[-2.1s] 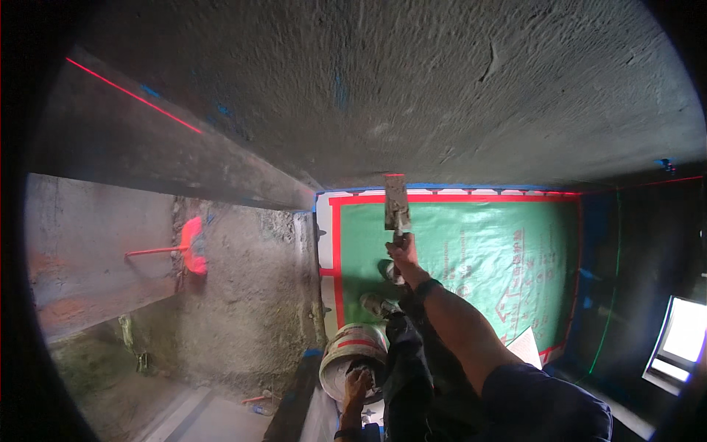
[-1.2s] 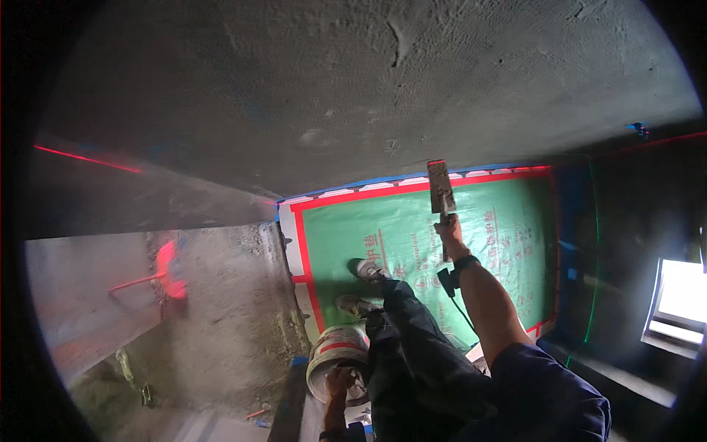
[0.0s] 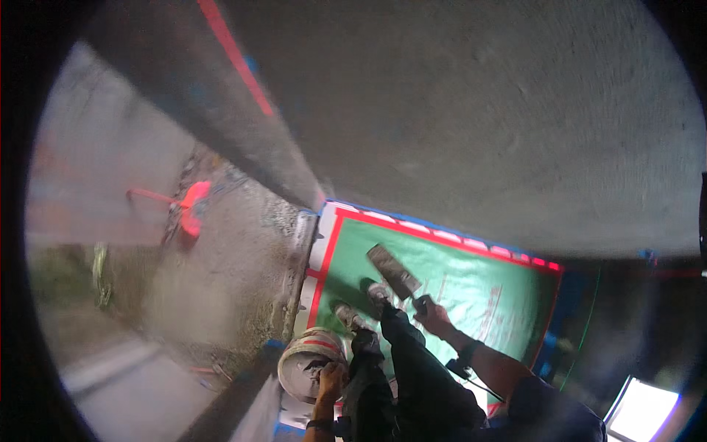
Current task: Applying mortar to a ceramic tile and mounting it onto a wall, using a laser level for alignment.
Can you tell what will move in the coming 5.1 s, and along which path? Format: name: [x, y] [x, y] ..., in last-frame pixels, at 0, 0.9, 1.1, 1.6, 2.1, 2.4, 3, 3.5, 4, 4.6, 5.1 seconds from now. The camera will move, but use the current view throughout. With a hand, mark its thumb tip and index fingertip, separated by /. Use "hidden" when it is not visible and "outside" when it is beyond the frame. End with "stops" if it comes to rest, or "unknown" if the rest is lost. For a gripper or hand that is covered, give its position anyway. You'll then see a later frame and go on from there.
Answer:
metal trowel: [397, 274] [439, 419] [445, 422] [481, 427] [451, 425] [439, 422] [476, 408] [498, 387] [494, 407] [445, 427] [412, 441]
white and red mortar bucket: [313, 366] [375, 378] stops
left hand: [339, 370]/[343, 374] [530, 353]/[523, 350] [518, 352]/[515, 345] [537, 354]/[535, 352] [519, 371]/[522, 361] [525, 377]/[526, 364] [529, 377]/[526, 365] unknown
right hand: [410, 317]/[416, 303] [451, 405]/[439, 402] [458, 414]/[447, 410] [480, 424]/[482, 419] [453, 417]/[444, 419] [442, 419]/[442, 410] [472, 404]/[465, 407] [488, 394]/[482, 396] [488, 405]/[482, 409] [446, 424]/[444, 419] [413, 433]/[404, 433]

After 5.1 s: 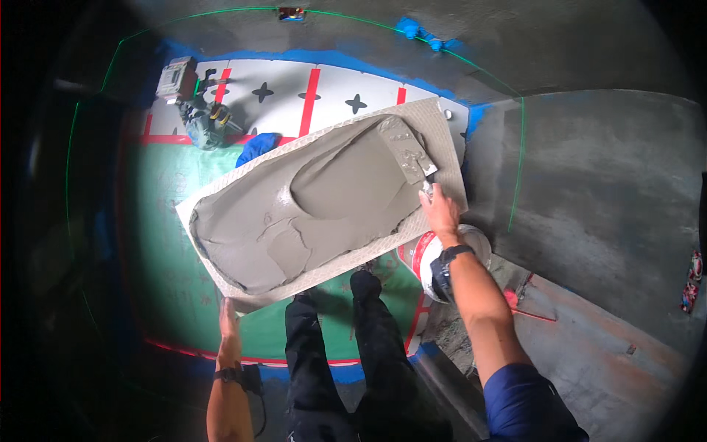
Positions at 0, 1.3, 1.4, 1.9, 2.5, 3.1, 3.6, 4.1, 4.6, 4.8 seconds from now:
metal trowel: [410, 152] [298, 284] [308, 274] [397, 240] [438, 212] [402, 233] [356, 259] [468, 275] [454, 264] [461, 261]
left hand: [225, 302]/[226, 297] [251, 387]/[254, 384] [251, 387]/[253, 384] [280, 357]/[277, 351] [289, 356]/[288, 354] [333, 386]/[312, 373] [337, 394]/[317, 376] [322, 383]/[309, 370] [354, 346]/[342, 337] [362, 342]/[353, 335]
right hand: [419, 195]/[432, 192] [326, 315]/[337, 306] [338, 309]/[350, 301] [401, 268]/[399, 268] [421, 258]/[424, 260] [417, 281]/[418, 278] [389, 294]/[392, 289] [478, 307]/[479, 303] [456, 296]/[460, 296] [460, 302]/[462, 305]

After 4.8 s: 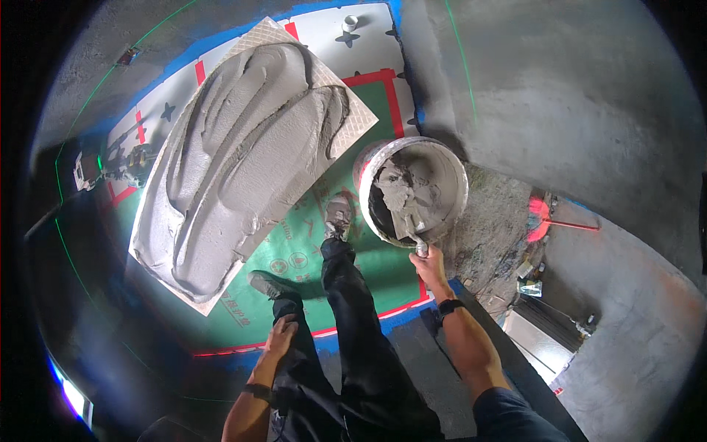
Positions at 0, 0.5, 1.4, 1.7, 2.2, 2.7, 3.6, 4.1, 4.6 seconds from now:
metal trowel: [401, 199] [338, 249] [265, 301] [241, 290] [241, 319] [223, 324] [224, 294] [188, 278] [184, 269]
left hand: [295, 326]/[292, 317] [288, 373]/[280, 360] unknown
right hand: [412, 254]/[418, 257] [365, 311]/[373, 302] [292, 313]/[297, 307] [271, 322]/[280, 319] [267, 340]/[270, 332] [248, 348]/[252, 344] [244, 310]/[248, 305] [211, 310]/[215, 311] [204, 280]/[205, 273]

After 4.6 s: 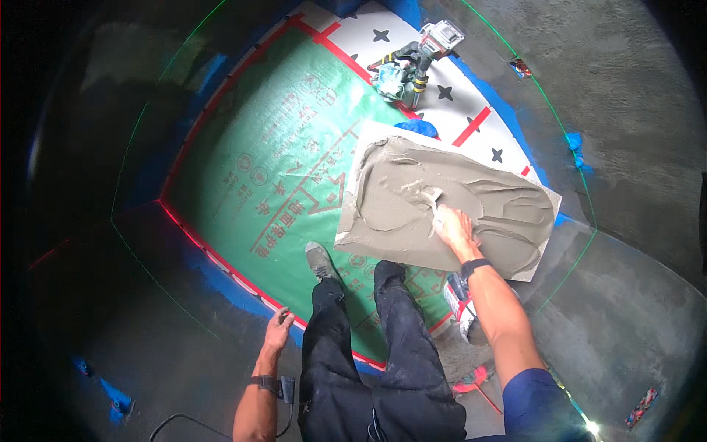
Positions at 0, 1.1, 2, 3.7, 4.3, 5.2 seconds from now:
metal trowel: [413, 190] [395, 142] [335, 136] [380, 252] [373, 146] [337, 232]
left hand: [293, 316]/[290, 310] [213, 222]/[215, 219] [232, 224]/[234, 224] [272, 223]/[273, 220] [251, 226]/[254, 224] [251, 213]/[254, 212]
right hand: [435, 226]/[438, 223] [374, 176]/[380, 180] [335, 173]/[344, 174] [391, 285]/[401, 283] [384, 176]/[394, 176] [349, 263]/[359, 264]

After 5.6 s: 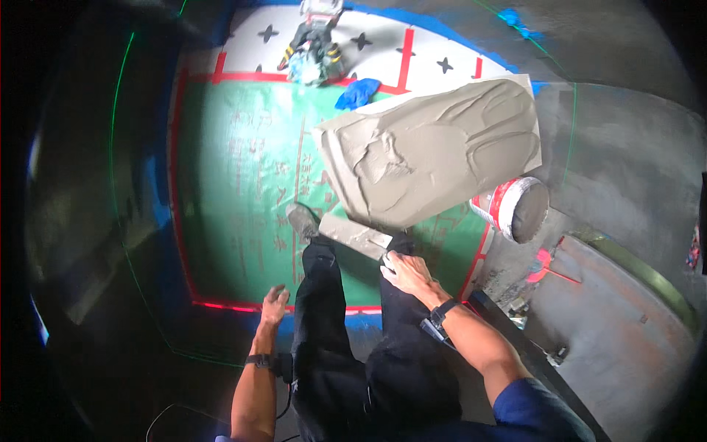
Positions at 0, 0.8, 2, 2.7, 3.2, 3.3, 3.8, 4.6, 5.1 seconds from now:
metal trowel: [357, 238] [526, 117] [532, 162] [550, 142] [555, 128] [559, 113] [555, 90] [544, 89] [554, 84]
left hand: [286, 291]/[285, 287] [384, 240]/[374, 234] [430, 257]/[422, 252] [511, 224]/[499, 219] [518, 221]/[499, 220] [520, 218]/[500, 216] [500, 237]/[487, 234] [500, 249]/[485, 248] [444, 276]/[430, 275]
right hand: [383, 269]/[393, 261] [532, 151]/[533, 154] [533, 187]/[528, 189] [559, 170]/[554, 169] [567, 147]/[566, 146] [569, 138]/[567, 137] [565, 115]/[561, 115] [564, 99]/[560, 99] [563, 102]/[562, 109]

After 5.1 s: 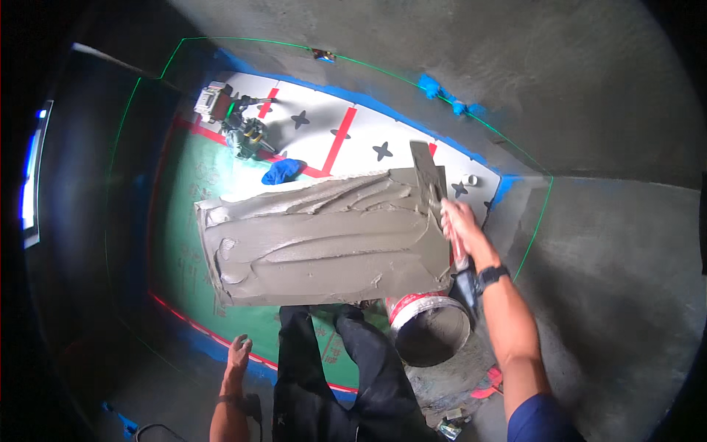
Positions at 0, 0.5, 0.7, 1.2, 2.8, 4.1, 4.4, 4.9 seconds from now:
metal trowel: [428, 177] [304, 162] [325, 197] [244, 180] [360, 214] [263, 244] [325, 220] [393, 213]
left hand: [246, 342]/[244, 337] [235, 310]/[236, 304] [224, 325]/[226, 320] [221, 325]/[225, 321] [222, 322]/[225, 318] [270, 352]/[269, 345] [249, 356]/[250, 351] [264, 347]/[264, 340]
right hand: [437, 202]/[438, 212] [315, 183]/[321, 193] [332, 222]/[334, 232] [256, 199]/[260, 205] [349, 247]/[361, 251] [269, 284]/[279, 276] [327, 260]/[340, 258] [402, 249]/[407, 247]

